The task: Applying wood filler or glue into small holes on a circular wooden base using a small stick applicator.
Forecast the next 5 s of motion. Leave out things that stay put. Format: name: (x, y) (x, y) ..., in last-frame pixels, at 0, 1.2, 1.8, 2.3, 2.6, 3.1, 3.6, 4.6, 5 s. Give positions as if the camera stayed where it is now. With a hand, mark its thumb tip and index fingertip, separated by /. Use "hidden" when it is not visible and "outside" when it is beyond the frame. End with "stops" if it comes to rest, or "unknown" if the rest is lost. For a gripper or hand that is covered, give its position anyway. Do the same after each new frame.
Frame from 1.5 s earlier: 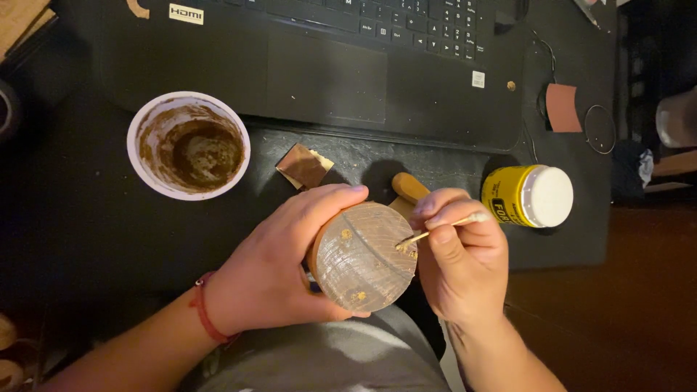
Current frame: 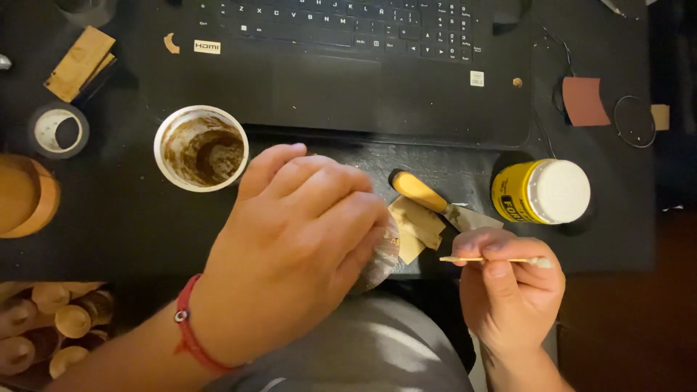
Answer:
round wooden cup with holes in its base: (376, 253) (339, 249) (344, 241) (343, 242) (344, 241) (343, 241) (343, 239) (344, 242) (349, 243)
thin wooden stick applicator: (493, 260) (435, 254) (436, 247) (433, 234) (436, 233) (434, 239) (423, 250) (413, 258) (407, 237)
left hand: (382, 217)/(374, 223) (338, 297)/(350, 192) (340, 311)/(346, 198) (340, 313)/(346, 199) (341, 312)/(346, 197) (340, 314)/(346, 197) (342, 310)/(346, 197) (342, 312)/(349, 198) (355, 306)/(346, 197)
right hand: (492, 263)/(490, 256) (428, 250)/(423, 247) (430, 236)/(427, 239) (429, 228)/(425, 233) (434, 228)/(435, 232) (428, 229)/(424, 233) (413, 240)/(411, 239) (400, 244)/(394, 242) (391, 239)/(386, 235)

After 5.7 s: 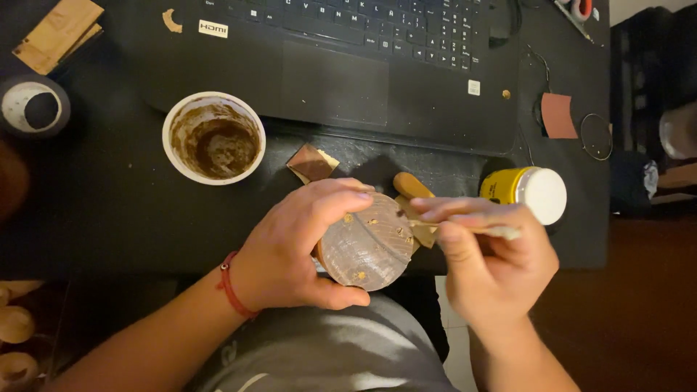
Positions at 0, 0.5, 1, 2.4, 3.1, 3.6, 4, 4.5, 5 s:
round wooden cup with holes in its base: (366, 242) (366, 241) (368, 241) (375, 239) (386, 239) stops
thin wooden stick applicator: (463, 228) (450, 235) (440, 216) (450, 232) (455, 227) (466, 245) (453, 235) (466, 238) (460, 245)
left hand: (370, 298)/(366, 199) (369, 305)/(367, 201) (365, 305)/(366, 200) (389, 340)/(404, 242) (405, 328)/(399, 235) (430, 316)/(405, 231) (413, 326)/(401, 228) (420, 325)/(404, 233) (425, 318)/(405, 234)
right hand: (448, 227)/(455, 229) (443, 237)/(446, 232) (427, 218)/(420, 225) (430, 223)/(440, 240) (443, 218)/(450, 234) (455, 235)/(466, 249) (441, 227)/(449, 238) (455, 227)/(461, 240) (449, 236)/(460, 247)

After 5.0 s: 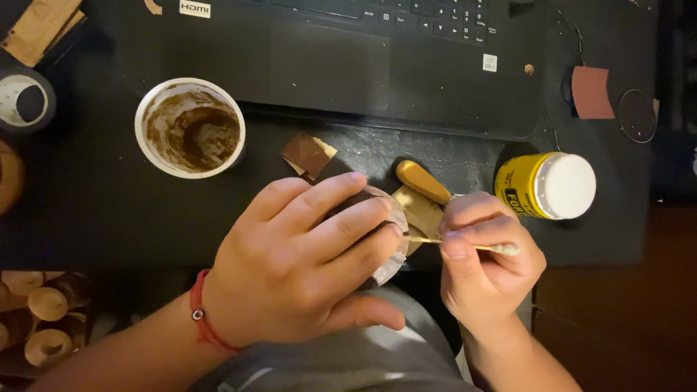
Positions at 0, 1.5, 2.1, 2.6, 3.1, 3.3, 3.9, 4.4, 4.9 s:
thin wooden stick applicator: (460, 244) (463, 231) (450, 248) (465, 253) (435, 264) (435, 257) (435, 229) (463, 237) (465, 274)
left hand: (407, 330)/(393, 233) (396, 273)/(392, 234) (386, 271)/(385, 233) (382, 256)/(396, 232) (383, 268)/(384, 222) (383, 269)/(385, 225) (381, 265)/(383, 227) (383, 264)/(384, 225) (416, 289)/(397, 276)
right hand: (447, 233)/(460, 246) (454, 218)/(452, 231) (438, 241)/(439, 243) (457, 247)/(458, 246) (426, 266)/(432, 254) (422, 258)/(428, 246) (411, 223)/(407, 228) (445, 230)/(425, 230) (454, 274)/(418, 263)

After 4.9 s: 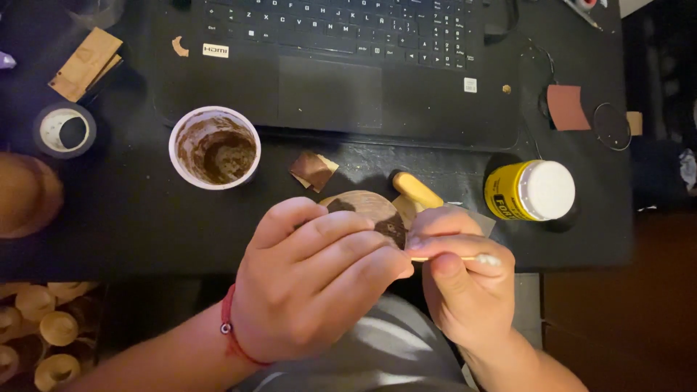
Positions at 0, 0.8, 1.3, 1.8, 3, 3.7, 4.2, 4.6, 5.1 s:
round wooden cup with holes in its base: (362, 223) (367, 239) (371, 236) (364, 236) (361, 235) stops
thin wooden stick applicator: (452, 259) (470, 241) (472, 247) (450, 241) (445, 231) (438, 223) (436, 226) (438, 233) (427, 268)
left hand: (408, 265)/(392, 259) (397, 278)/(392, 230) (403, 292)/(390, 233) (382, 259)/(377, 240) (361, 252)/(371, 228) (355, 306)/(363, 228) (352, 296)/(365, 229) (352, 297)/(363, 229) (367, 295)/(340, 187)
right hand: (442, 258)/(411, 253) (463, 235)/(442, 228) (466, 243)/(444, 234) (439, 236)/(421, 228) (426, 225)/(411, 226) (418, 217)/(406, 222) (416, 224)/(408, 225) (419, 225)/(410, 227) (412, 266)/(391, 234)

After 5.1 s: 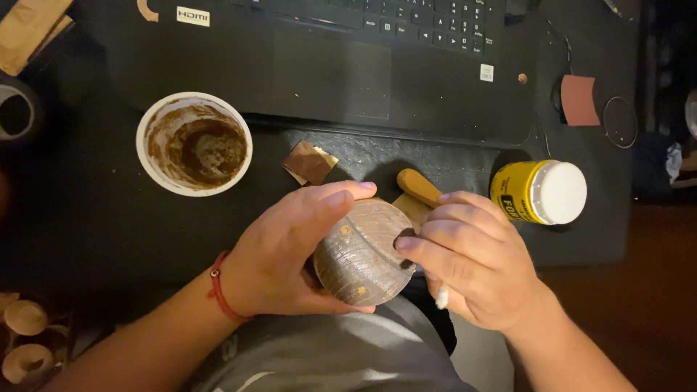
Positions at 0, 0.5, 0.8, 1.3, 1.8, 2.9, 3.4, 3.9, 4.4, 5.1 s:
thin wooden stick applicator: (443, 289) (448, 306) (445, 294) (464, 300) (446, 291) (386, 349) (409, 368) (456, 340) (421, 221) (397, 229)
left hand: (373, 311)/(350, 200) (366, 290)/(357, 188) (366, 303)/(357, 167) (364, 302)/(369, 171) (365, 300)/(369, 171) (362, 291)/(364, 178) (360, 297)/(366, 176) (354, 301)/(367, 179) (357, 295)/(365, 182) (360, 296)/(364, 185)
right hand: (427, 287)/(402, 246) (441, 279)/(419, 260) (444, 281)/(419, 252) (442, 273)/(423, 250) (432, 271)/(416, 244) (391, 319)/(370, 286) (401, 336)/(380, 296) (442, 332)/(419, 298) (420, 232)/(417, 224) (395, 223)/(396, 222)

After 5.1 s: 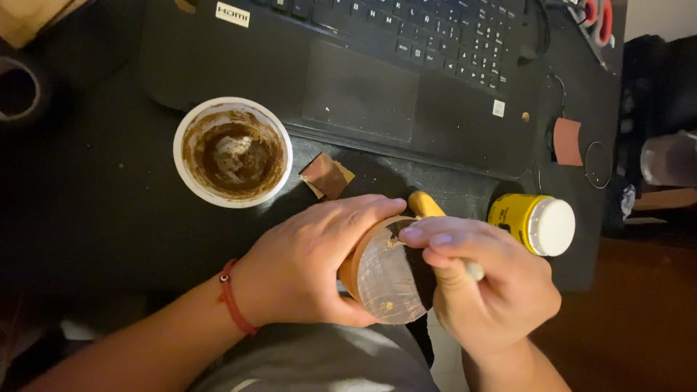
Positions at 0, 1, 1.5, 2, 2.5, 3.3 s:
round wooden cup with holes in its base: (396, 270) (397, 272) (396, 271) (395, 270) (397, 269) (365, 253)
thin wooden stick applicator: (441, 257) (451, 254) (446, 243) (436, 254) (488, 235) (503, 222)
folded tan sandpaper piece: (446, 244) (446, 244) (446, 244) (446, 244) (446, 244) (480, 282)
left hand: (378, 314)/(396, 206) (374, 316)/(397, 206) (381, 315)/(397, 208) (376, 316)/(397, 206) (377, 319)/(399, 206) (374, 314)/(372, 198)
right hand: (437, 250)/(434, 248) (452, 248)/(451, 243) (437, 234)/(464, 246) (430, 244)/(450, 273) (517, 219)/(521, 266) (473, 316)/(453, 296)

